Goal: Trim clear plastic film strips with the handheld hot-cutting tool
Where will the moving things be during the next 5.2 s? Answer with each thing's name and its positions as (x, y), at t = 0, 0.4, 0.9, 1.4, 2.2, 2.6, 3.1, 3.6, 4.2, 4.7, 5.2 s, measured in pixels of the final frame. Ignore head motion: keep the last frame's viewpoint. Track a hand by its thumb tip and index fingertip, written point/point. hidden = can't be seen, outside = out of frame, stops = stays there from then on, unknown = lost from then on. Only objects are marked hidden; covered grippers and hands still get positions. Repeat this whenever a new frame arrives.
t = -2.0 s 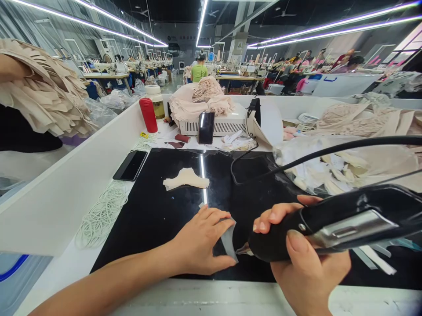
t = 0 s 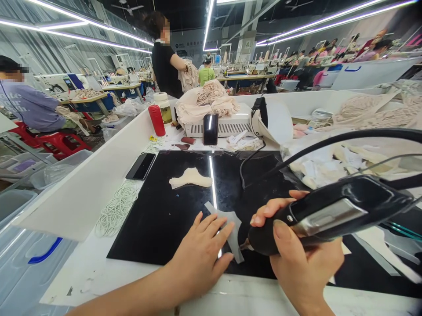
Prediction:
black handheld hot-cutting tool: (333, 215) (349, 197) (317, 206) (312, 208) (304, 213) (298, 225) (344, 205) (342, 204) (364, 203) (352, 187) (350, 178)
translucent plastic film piece: (229, 227) (235, 235) (235, 236) (234, 237) (233, 236) (232, 237) (238, 238) (238, 237) (241, 238) (230, 238) (224, 238)
left hand: (229, 255)/(233, 226) (223, 249)/(230, 250) (228, 246)/(236, 238) (226, 246)/(236, 239) (221, 267)/(237, 245) (220, 267)/(237, 244) (234, 276)/(245, 245) (232, 275)/(244, 246) (232, 273)/(244, 246) (220, 229)/(224, 218) (219, 227)/(219, 230)
right hand: (271, 215)/(291, 198) (292, 195)/(318, 184) (266, 209)/(283, 192) (265, 211)/(283, 195) (263, 214)/(278, 198) (259, 228)/(273, 207) (291, 201)/(315, 187) (284, 203)/(306, 191) (301, 200)/(326, 190) (294, 197)/(318, 182) (241, 232)/(232, 218)

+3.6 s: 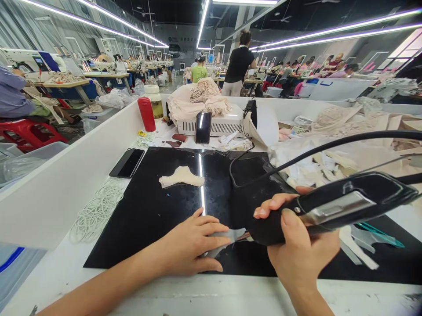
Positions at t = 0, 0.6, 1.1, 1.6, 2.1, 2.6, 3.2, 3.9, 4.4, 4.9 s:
black handheld hot-cutting tool: (333, 206) (351, 205) (341, 190) (339, 180) stops
translucent plastic film piece: (228, 237) (230, 237) (220, 238) (215, 238) (198, 199) (186, 176) (185, 177) hidden hidden hidden
left hand: (222, 275)/(233, 246) (221, 273)/(233, 245) (210, 229)/(214, 218) (209, 227)/(210, 230) (201, 199)/(197, 195) (181, 174)/(182, 170) (181, 175)/(180, 176) (255, 248)/(252, 240) (274, 253)/(276, 242) (277, 252)/(280, 245)
right hand: (277, 204)/(296, 192) (292, 201)/(313, 191) (285, 198)/(306, 184) (232, 232)/(224, 219) (210, 198)/(209, 201) (191, 173)/(192, 180) (190, 192)/(188, 194) unknown

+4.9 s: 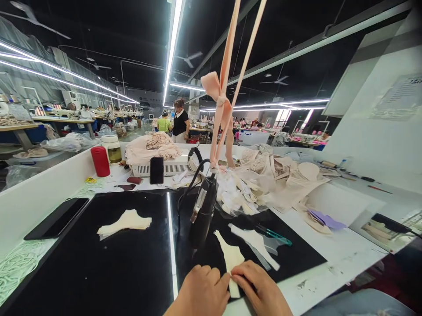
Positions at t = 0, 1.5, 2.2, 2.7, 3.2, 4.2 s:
translucent plastic film piece: hidden hidden hidden (217, 301) (182, 296) (156, 287)
left hand: (225, 289)/(225, 278) (232, 299)/(227, 286) (227, 292)/(230, 278) (222, 272)/(217, 280) (188, 272)/(185, 277) (160, 265)/(156, 269)
right hand: (233, 272)/(232, 281) (241, 261)/(243, 275) (276, 226)/(262, 229) unknown

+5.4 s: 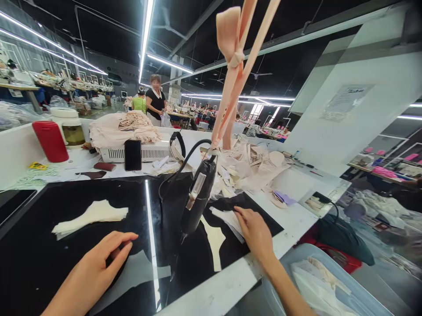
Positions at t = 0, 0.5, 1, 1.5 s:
clear plastic film strip: (245, 224) (245, 224) (245, 224) (249, 202)
left hand: (130, 247)/(133, 238) (130, 245)/(135, 240) (132, 245)/(141, 244) (132, 244)/(140, 241)
right hand: (233, 216)/(234, 210) (243, 218)/(242, 214) (246, 212)/(246, 214) (254, 198)/(254, 200)

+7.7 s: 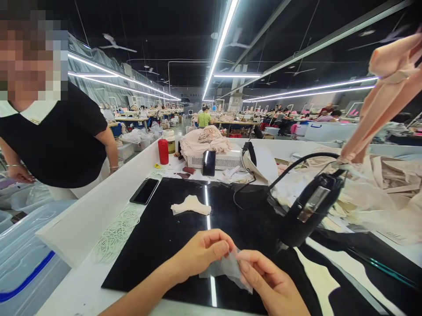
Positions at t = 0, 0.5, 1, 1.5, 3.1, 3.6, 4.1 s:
translucent plastic film piece: (218, 269) (218, 269) (226, 261) (226, 264) hidden hidden (225, 254)
clear plastic film strip: (231, 265) (234, 258) (229, 258) (228, 264) hidden hidden (232, 256)
left hand: (233, 245)/(232, 253) (236, 247)/(226, 251) (224, 257)/(220, 252) (221, 264)/(217, 268) unknown
right hand: (242, 260)/(234, 264) (243, 260)/(245, 262) (239, 261)/(233, 259) (236, 269)/(229, 265) unknown

